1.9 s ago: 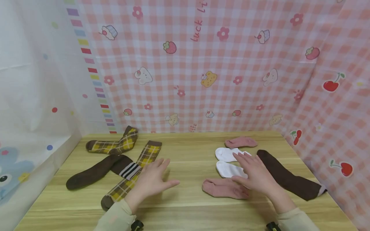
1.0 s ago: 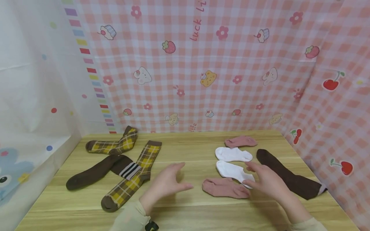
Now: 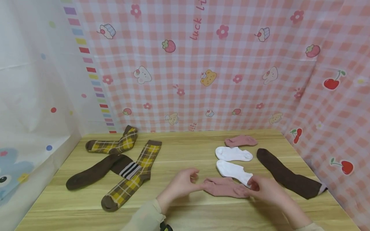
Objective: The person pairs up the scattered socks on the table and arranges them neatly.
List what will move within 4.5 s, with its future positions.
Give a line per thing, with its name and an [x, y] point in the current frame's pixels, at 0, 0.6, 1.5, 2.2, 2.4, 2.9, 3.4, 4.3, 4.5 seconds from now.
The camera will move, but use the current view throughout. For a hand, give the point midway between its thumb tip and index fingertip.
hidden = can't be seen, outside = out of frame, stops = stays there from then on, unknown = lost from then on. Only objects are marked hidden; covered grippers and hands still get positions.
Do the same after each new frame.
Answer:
pink ankle sock: [225, 187] [225, 188] [224, 191] [218, 179] [215, 174] [209, 166] [201, 164] [192, 163] [191, 164]
left hand: [201, 175] [205, 178] [208, 181] [201, 170] [199, 166] [191, 159] [184, 155] [175, 154] [174, 154]
right hand: [242, 186] [240, 185] [240, 188] [234, 174] [232, 168] [226, 161] [220, 159] [210, 158] [207, 158]

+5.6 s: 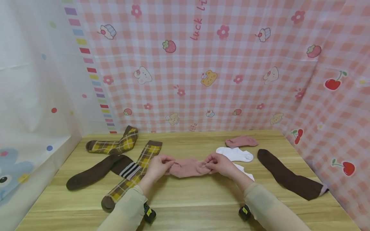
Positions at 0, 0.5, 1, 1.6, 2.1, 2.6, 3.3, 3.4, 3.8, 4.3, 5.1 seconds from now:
left hand: [174, 160] [175, 162] [173, 163] [172, 162] [172, 160] [175, 158] [183, 162] [185, 162] [188, 162] [192, 163] [197, 164]
right hand: [204, 162] [204, 164] [205, 164] [208, 162] [212, 158] [214, 157] [218, 156] [219, 155] [223, 149] [227, 145] [228, 144]

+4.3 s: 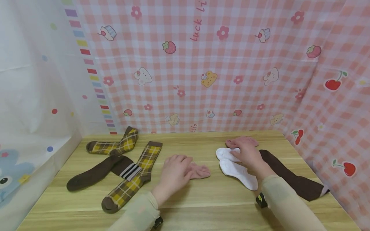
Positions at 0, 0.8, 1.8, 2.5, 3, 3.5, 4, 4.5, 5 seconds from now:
pink ankle sock: [242, 141] [242, 141] [242, 141] [240, 142] [241, 140] [246, 137] [244, 139] [235, 155] [231, 167]
left hand: [192, 164] [197, 165] [203, 168] [205, 168] [208, 167] [208, 168] [209, 166] stops
right hand: [227, 145] [228, 144] [230, 144] [232, 143] [236, 139] [243, 135] [241, 136] [230, 152] [225, 161]

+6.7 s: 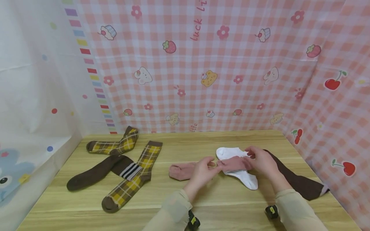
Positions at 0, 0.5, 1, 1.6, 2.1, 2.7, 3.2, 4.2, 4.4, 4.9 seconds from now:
pink ankle sock: [235, 164] [234, 164] [234, 164] [233, 165] [233, 166] [233, 168] [232, 166] [225, 155] [221, 154] [214, 153]
left hand: [216, 161] [216, 161] [219, 163] [219, 165] [220, 165] [222, 165] [219, 165] [206, 154] [203, 152] [196, 150]
right hand: [240, 153] [239, 155] [239, 157] [238, 158] [240, 160] [241, 163] [242, 160] [237, 146] [236, 145] [229, 147]

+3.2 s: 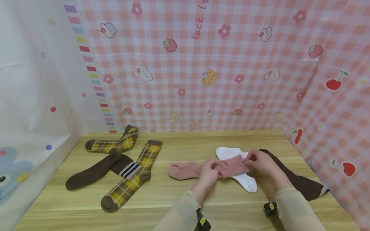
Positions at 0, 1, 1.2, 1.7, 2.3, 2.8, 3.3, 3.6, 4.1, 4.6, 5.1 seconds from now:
pink ankle sock: [232, 166] [225, 155] [222, 154] [214, 153] [205, 156] [197, 160] [191, 164] [190, 166] [190, 168] stops
left hand: [219, 164] [206, 154] [203, 152] [196, 149] [187, 149] [180, 153] [175, 157] [173, 161] [171, 164] [170, 165] [168, 160]
right hand: [242, 159] [237, 146] [236, 145] [229, 147] [220, 150] [213, 153] [206, 157] [203, 160] [202, 162] [202, 162] [205, 157]

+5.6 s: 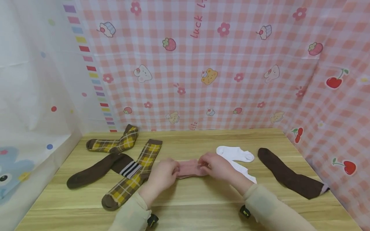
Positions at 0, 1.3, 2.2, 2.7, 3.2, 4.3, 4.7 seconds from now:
pink ankle sock: [189, 176] [189, 172] [189, 158] [189, 151] [189, 148] stops
pink ankle sock: [189, 168] [189, 168] [189, 155] [189, 148] [188, 145] stops
left hand: [178, 168] [186, 182] [187, 165] [189, 156] [188, 154] [192, 146] [191, 145]
right hand: [200, 164] [196, 178] [195, 162] [194, 156] [194, 152] [196, 147] [199, 145]

